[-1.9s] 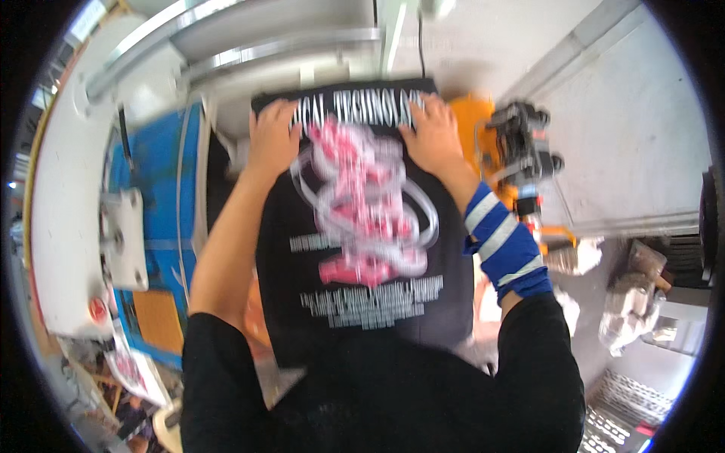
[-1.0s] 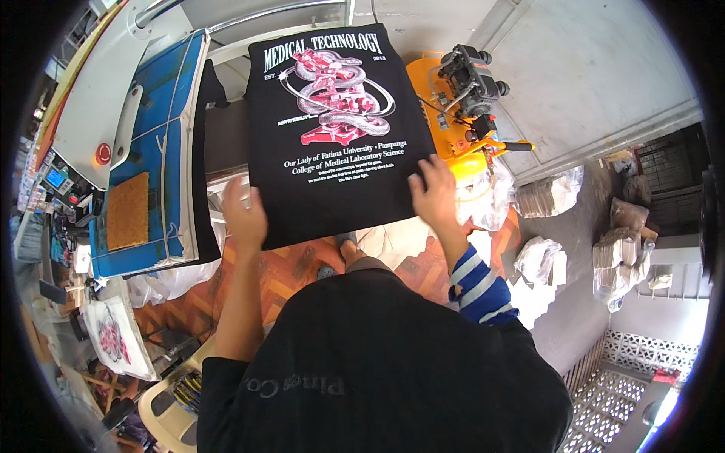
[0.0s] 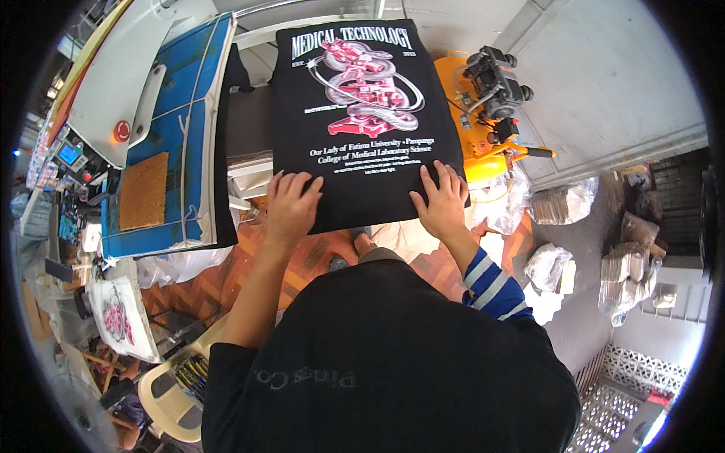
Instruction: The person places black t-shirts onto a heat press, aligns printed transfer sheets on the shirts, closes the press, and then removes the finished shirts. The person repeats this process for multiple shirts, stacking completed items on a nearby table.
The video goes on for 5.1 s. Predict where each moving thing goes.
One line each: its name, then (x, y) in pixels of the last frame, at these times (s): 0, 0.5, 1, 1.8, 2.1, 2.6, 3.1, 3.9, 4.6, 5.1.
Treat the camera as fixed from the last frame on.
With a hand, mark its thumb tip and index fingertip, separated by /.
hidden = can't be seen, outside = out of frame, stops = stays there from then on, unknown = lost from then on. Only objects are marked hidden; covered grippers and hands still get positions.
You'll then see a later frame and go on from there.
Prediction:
black t-shirt with pink and white print: (365, 119) (282, 69) stops
blue and white heat press head: (153, 127) (153, 127) (154, 122) (212, 121) (262, 103) (344, 66) (324, 65) stops
black t-shirt with small pink label: (225, 147) (225, 147) (225, 147) (225, 147) (225, 147) (225, 147) (225, 147) (134, 187) (201, 329) (170, 272)
left hand: (316, 195)/(318, 180) (127, 174)/(118, 174) (118, 155)/(106, 160) (218, 193)/(185, 157) (152, 274)/(147, 266) (174, 299)/(176, 296) (138, 231)/(145, 230) (123, 177)/(120, 145) (131, 248)/(130, 239) (117, 267)/(117, 265)
right hand: (414, 195)/(424, 168) (433, 228)/(442, 208) (373, 203)/(383, 170) (337, 182)/(337, 158) (244, 78)/(322, 15) (448, 37)/(490, 41) (483, 68)/(510, 66) (132, 77)/(142, 79) outside (267, 278)/(264, 270)

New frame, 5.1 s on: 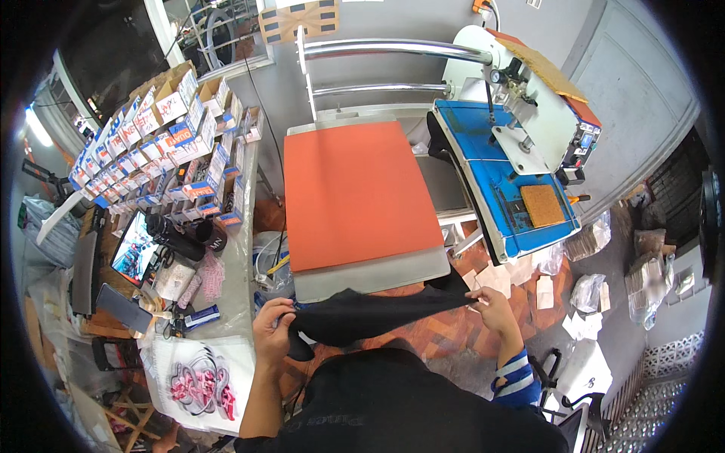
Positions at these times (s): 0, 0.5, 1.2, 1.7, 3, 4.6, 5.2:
black t-shirt with small pink label: (374, 314) (354, 201) (357, 208) (358, 206) (359, 219) stops
left hand: (290, 310)/(290, 308) (207, 181)/(200, 186) (272, 131)/(272, 136) (339, 142)/(334, 131) (276, 271)/(283, 273) (278, 150)/(284, 152) (273, 146)/(274, 156)
right hand: (474, 303)/(472, 297) (510, 129)/(509, 130) (414, 120)/(415, 123) (355, 142)/(360, 130) (449, 242)/(442, 244) (424, 146)/(419, 149) (420, 132)/(421, 141)

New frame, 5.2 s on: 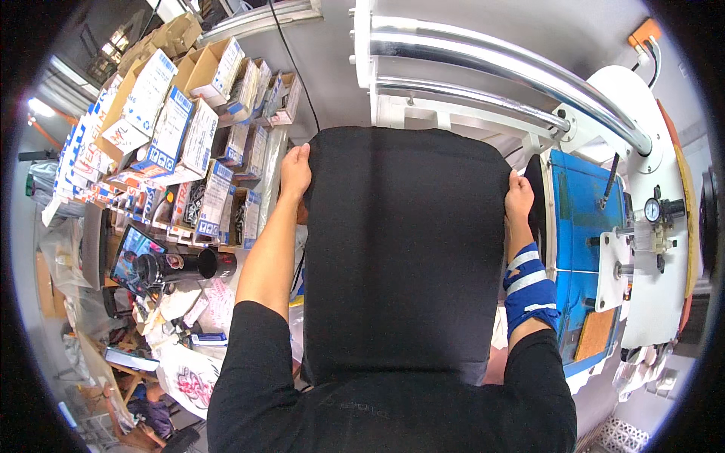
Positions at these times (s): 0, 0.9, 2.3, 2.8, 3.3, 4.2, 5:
black t-shirt with small pink label: (402, 249) (419, 250) (404, 258) stops
printed transfer sheet: (190, 379) (190, 379) (208, 403) outside (353, 409) (418, 322) (422, 315)
left hand: (306, 143)/(306, 153) (416, 158)/(412, 142) (209, 415)/(201, 416) (257, 446)/(251, 443) (376, 418)/(382, 407) (358, 330)/(354, 304) (353, 327)/(351, 304)
right hand: (512, 170)/(508, 179) (421, 158)/(427, 146) (341, 364)/(336, 358) (258, 419)/(260, 410) (427, 302)/(416, 305) (445, 343)/(462, 324) (442, 345)/(460, 324)

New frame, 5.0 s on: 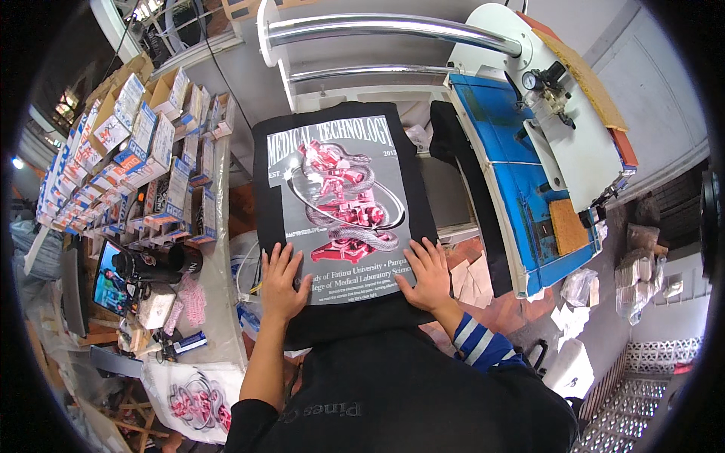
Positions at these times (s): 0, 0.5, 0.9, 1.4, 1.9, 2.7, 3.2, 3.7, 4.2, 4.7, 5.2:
left hand: (309, 278)/(301, 254) (310, 277)/(302, 251) (313, 277)/(302, 252) (307, 269)/(299, 251) (324, 138)/(327, 127) (255, 252)/(259, 244) (314, 276)/(306, 252) (313, 277)/(304, 253) (311, 277)/(303, 253) (313, 273)/(305, 253) (265, 280)/(268, 281)
right hand: (398, 276)/(407, 252) (402, 276)/(409, 250) (402, 275)/(410, 250) (402, 278)/(410, 252) (400, 283)/(409, 257) (404, 253)/(407, 237) (401, 261)/(403, 238) (400, 261)/(403, 239) (399, 261)/(402, 239) (400, 258)/(402, 237) (445, 249)/(439, 252)

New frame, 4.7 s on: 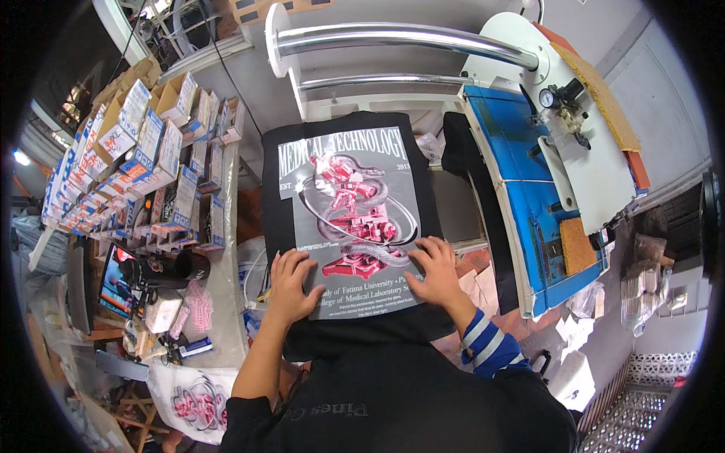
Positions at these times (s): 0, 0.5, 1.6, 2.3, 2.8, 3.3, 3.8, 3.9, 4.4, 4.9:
black t-shirt with small pink label: (353, 230) (355, 238) (359, 244) (358, 251) (358, 251) (358, 251) (358, 251) (358, 251) (362, 248) (356, 247)
left hand: (322, 287)/(314, 267) (273, 292)/(276, 292) (258, 295)/(261, 291) (311, 302)/(307, 291) (310, 301)/(306, 290) (358, 318)/(363, 309) (345, 305)/(346, 301) (295, 283)/(289, 271) (255, 288)/(257, 281) (259, 292)/(264, 288)
right hand: (408, 274)/(412, 253) (454, 264)/(447, 266) (460, 261)/(454, 260) (418, 287)/(420, 278) (417, 288)/(419, 280) (388, 314)/(387, 308) (407, 290)/(410, 285) (447, 263)/(452, 258) (461, 264)/(455, 258) (467, 266)/(461, 256)

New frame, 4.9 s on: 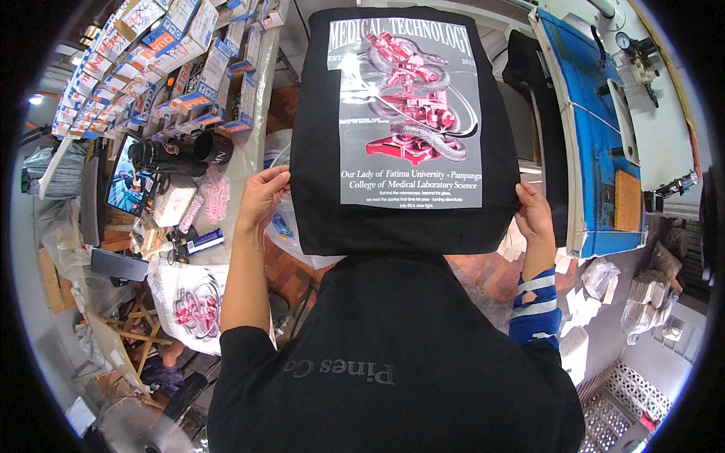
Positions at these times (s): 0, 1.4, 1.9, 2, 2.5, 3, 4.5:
left hand: (286, 172)/(292, 169) (303, 157)/(301, 153) (283, 173)/(287, 168) (282, 172)/(287, 167) (288, 170)/(292, 169) (338, 174)/(339, 162) (353, 178)/(351, 165)
right hand: (517, 186)/(511, 175) (503, 167)/(502, 164) (510, 182)/(506, 174) (511, 184)/(507, 175) (517, 185)/(514, 175) (482, 178)/(489, 164) (460, 184)/(466, 169)

